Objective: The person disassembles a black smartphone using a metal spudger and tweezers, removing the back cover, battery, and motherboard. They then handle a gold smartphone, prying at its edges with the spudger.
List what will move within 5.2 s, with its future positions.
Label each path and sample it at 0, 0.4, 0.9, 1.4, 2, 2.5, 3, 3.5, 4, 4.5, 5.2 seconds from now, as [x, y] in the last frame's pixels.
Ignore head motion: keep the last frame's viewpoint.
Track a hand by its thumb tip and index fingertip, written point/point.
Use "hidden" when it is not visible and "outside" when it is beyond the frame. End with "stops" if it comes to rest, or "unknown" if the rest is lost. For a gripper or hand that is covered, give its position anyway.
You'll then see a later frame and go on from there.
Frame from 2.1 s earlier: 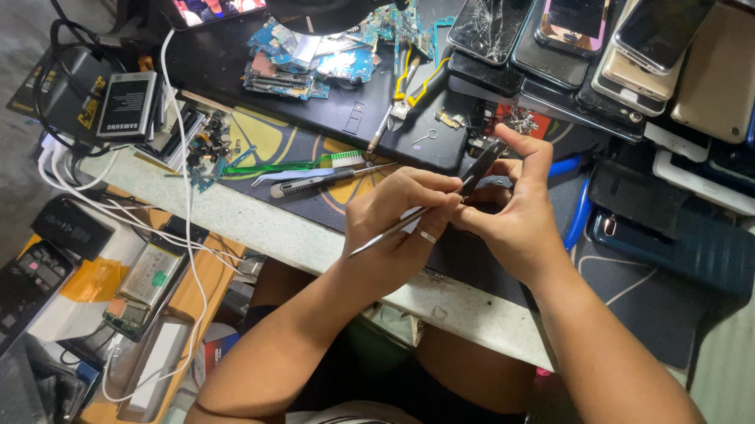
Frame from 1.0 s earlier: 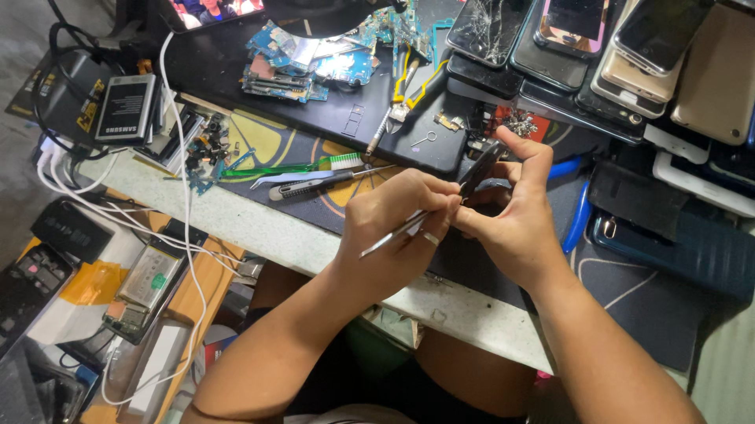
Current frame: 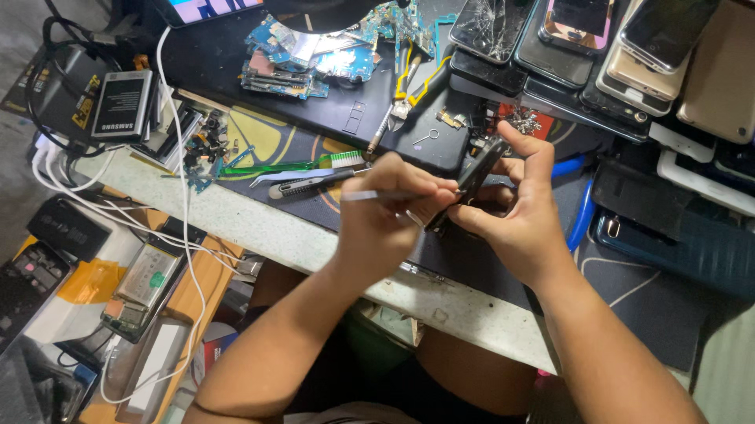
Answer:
metal spudger: [395, 194] [392, 185] [398, 212] [440, 248] [395, 157] [391, 147] [396, 147] [446, 259] [461, 270] [398, 198] [393, 282]
black smartphone: [468, 184] [468, 184] [476, 181] [490, 170] [466, 191] [459, 191] [465, 192] [482, 173] [481, 173] [474, 191] [464, 187]
left hand: [448, 194]/[431, 191] [442, 195]/[426, 189] [456, 196]/[444, 193] [491, 201]/[479, 197] [448, 162]/[426, 156] [429, 148]/[410, 146] [435, 147]/[415, 145] [472, 221]/[467, 214] [482, 233]/[464, 243] [451, 189]/[436, 185] [426, 243]/[416, 246]

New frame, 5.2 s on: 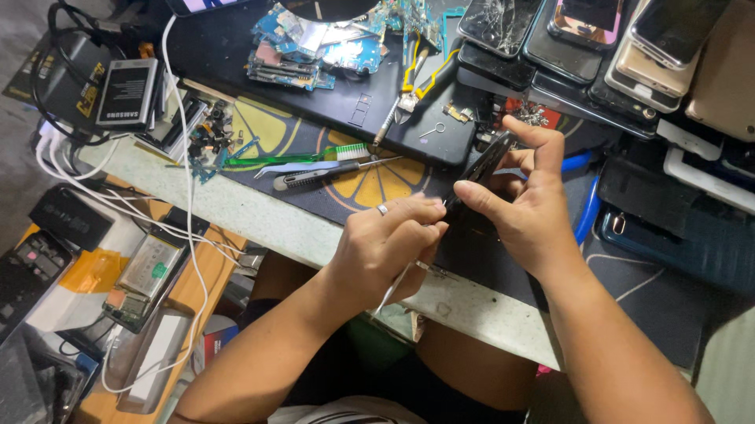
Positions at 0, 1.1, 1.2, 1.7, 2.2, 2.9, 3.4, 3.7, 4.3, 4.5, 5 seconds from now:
metal spudger: [408, 266] [425, 292] [397, 310] [359, 278] [335, 315] [429, 325] [328, 238] [299, 207] [294, 165] [295, 148] [344, 123]
black smartphone: [478, 174] [498, 160] [504, 158] [505, 159] [497, 166] [496, 185] [463, 203] [416, 201] [383, 204] stops
black plastic phone back frame: hidden [515, 169] [523, 174] [514, 196] [502, 211] [504, 190] [463, 203] [416, 201] [381, 206] stops
left hand: [441, 228]/[432, 229] [458, 246]/[457, 240] [469, 251]/[452, 256] [423, 240]/[398, 229] [390, 268]/[379, 266] [473, 254]/[475, 238] [370, 226]/[364, 218] [346, 195]/[333, 179] [329, 180]/[297, 136] [333, 174]/[305, 127] [369, 151]/[352, 105]
right hand: [461, 191]/[508, 127] [517, 164]/[539, 95] [528, 158]/[549, 93] [540, 156]/[550, 101] [537, 163]/[530, 95] [472, 198]/[539, 117] [457, 235]/[478, 151] [416, 235]/[419, 169] [385, 208]/[384, 184] [382, 208]/[384, 187] [381, 203]/[391, 186]

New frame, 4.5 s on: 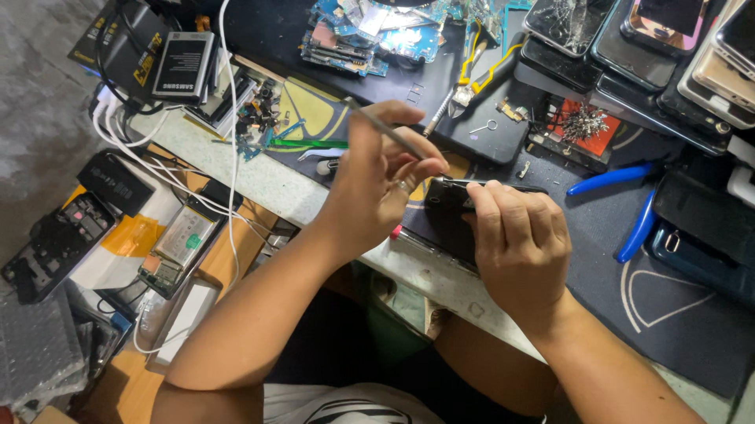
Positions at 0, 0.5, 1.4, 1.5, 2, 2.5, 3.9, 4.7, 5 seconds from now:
metal spudger: [394, 137] [447, 116] [517, 158] [498, 154] [410, 134] [472, 113] [415, 166] [386, 138] [385, 141]
black smartphone: [470, 203] [474, 200] [474, 214] [477, 214] [464, 208] [435, 210] [472, 232] [532, 136] [522, 138]
black plastic phone back frame: [467, 205] [471, 202] [466, 206] [465, 207] [462, 209] [433, 213] [472, 236] [535, 129] [524, 132]
left hand: [426, 167]/[410, 116] [467, 146]/[460, 97] [483, 182]/[503, 150] [490, 186]/[504, 157] [443, 153]/[420, 117] [434, 157]/[461, 107] [433, 198]/[407, 166] [440, 114]/[424, 94] [437, 123]/[425, 96]
right hand: [468, 206]/[477, 185] [469, 201]/[484, 184] [478, 195]/[486, 178] [478, 201]/[491, 183] [452, 226]/[474, 185] [421, 222]/[437, 187] [521, 233]/[490, 221] [576, 132]/[572, 107] [562, 135]/[559, 113]

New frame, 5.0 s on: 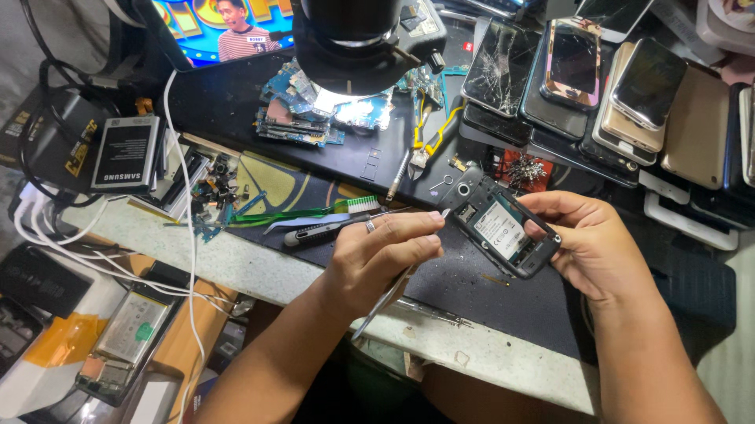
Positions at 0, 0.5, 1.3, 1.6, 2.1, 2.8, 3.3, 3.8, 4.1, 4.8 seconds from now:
metal spudger: [399, 280] [394, 274] [389, 298] [380, 303] [371, 298] [362, 293] [393, 304] [399, 298] [410, 296] [409, 296]
black smartphone: [498, 226] [491, 229] [495, 233] [489, 236] [474, 243] [452, 257] [477, 229] [467, 239] [480, 233] [465, 256]
black plastic phone back frame: [499, 220] [493, 224] [497, 223] [491, 227] [476, 233] [455, 248] [480, 221] [470, 231] [482, 226] [470, 245]
left hand: [442, 254]/[434, 240] [434, 247]/[425, 235] [434, 278]/[417, 267] [425, 279]/[407, 274] [403, 280]/[364, 294] [396, 262]/[364, 281] [441, 278]/[410, 284] [445, 265]/[420, 267] [442, 259]/[436, 251] [428, 268]/[427, 258]
right hand: [533, 224]/[526, 203] [526, 226]/[518, 204] [527, 228]/[516, 205] [520, 235]/[508, 211] [507, 242]/[486, 216] [479, 254]/[467, 229] [507, 232]/[498, 208] [501, 245]/[494, 219] [503, 246]/[499, 211] [485, 276]/[484, 239]

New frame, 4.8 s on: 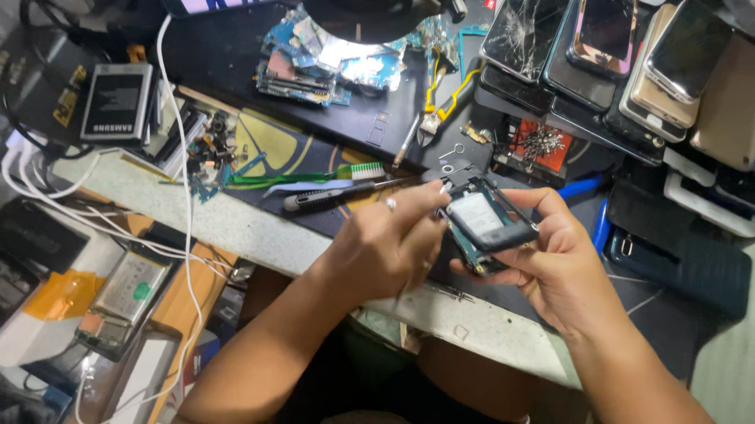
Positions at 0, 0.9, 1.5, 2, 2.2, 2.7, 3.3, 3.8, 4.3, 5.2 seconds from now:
metal spudger: [415, 259] [387, 308] [380, 278] [353, 314] [373, 310] [427, 295] [351, 249] [371, 289] [391, 265] [434, 316]
black smartphone: [479, 220] [446, 281] [431, 282] [430, 283] [424, 275] [461, 257] [490, 239] [485, 233] stops
black plastic phone back frame: [486, 208] [452, 260] [433, 243] [433, 260] [424, 250] [467, 229] [487, 216] [482, 210] [483, 211] [481, 201]
left hand: [439, 228]/[439, 217] [404, 278]/[391, 280] [392, 262]/[380, 262] [385, 282]/[372, 280] [386, 274]/[368, 274] [429, 266]/[422, 265] [393, 247]/[375, 236] [416, 267]/[399, 264] [424, 252]/[411, 253] [447, 275]/[434, 280]
right hand: [500, 243]/[502, 203] [453, 305]/[465, 287] [437, 305]/[452, 302] [445, 296]/[452, 293] [434, 282]/[454, 271] [468, 256]/[484, 243] [531, 221]/[532, 215] [504, 221]/[528, 212] [506, 221]/[528, 213] [502, 220]/[521, 206]

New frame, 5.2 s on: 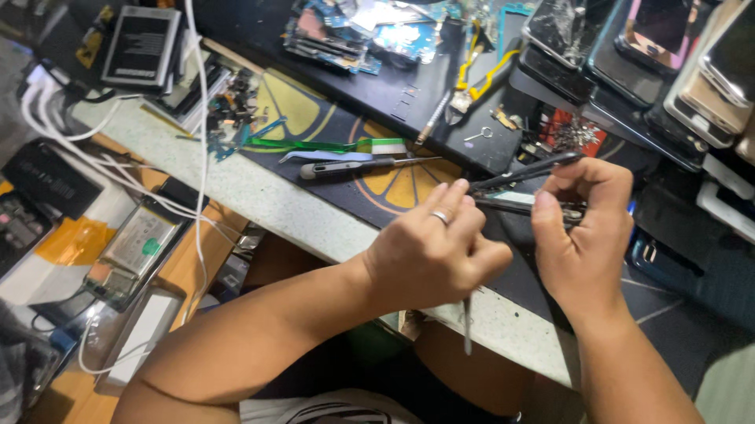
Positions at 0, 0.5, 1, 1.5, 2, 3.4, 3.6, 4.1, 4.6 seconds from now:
metal spudger: [467, 283] [437, 227] [454, 306] [426, 251] [413, 218] [373, 171] [376, 178] [396, 178] [382, 168]
black smartphone: [521, 205] [510, 228] [519, 262] [497, 255] [472, 242] [445, 230] [471, 219] [519, 227] [516, 229]
black plastic phone back frame: [524, 172] [524, 183] [530, 211] [503, 199] [485, 182] [450, 149] [461, 145] [485, 143] [474, 135]
left hand: [486, 241]/[471, 243] [453, 215]/[451, 216] [466, 263]/[463, 270] [439, 232]/[439, 232] [428, 207]/[422, 208] [418, 181]/[392, 179] [416, 177]/[393, 178] [441, 175]/[423, 181] [438, 173]/[418, 177]
right hand: [544, 193]/[569, 180] [526, 220]/[551, 187] [515, 246]/[539, 210] [496, 245]/[509, 205] [482, 239]/[487, 190] [482, 238]/[476, 217] [499, 240]/[494, 223] [520, 272]/[522, 232] [520, 274]/[521, 234]

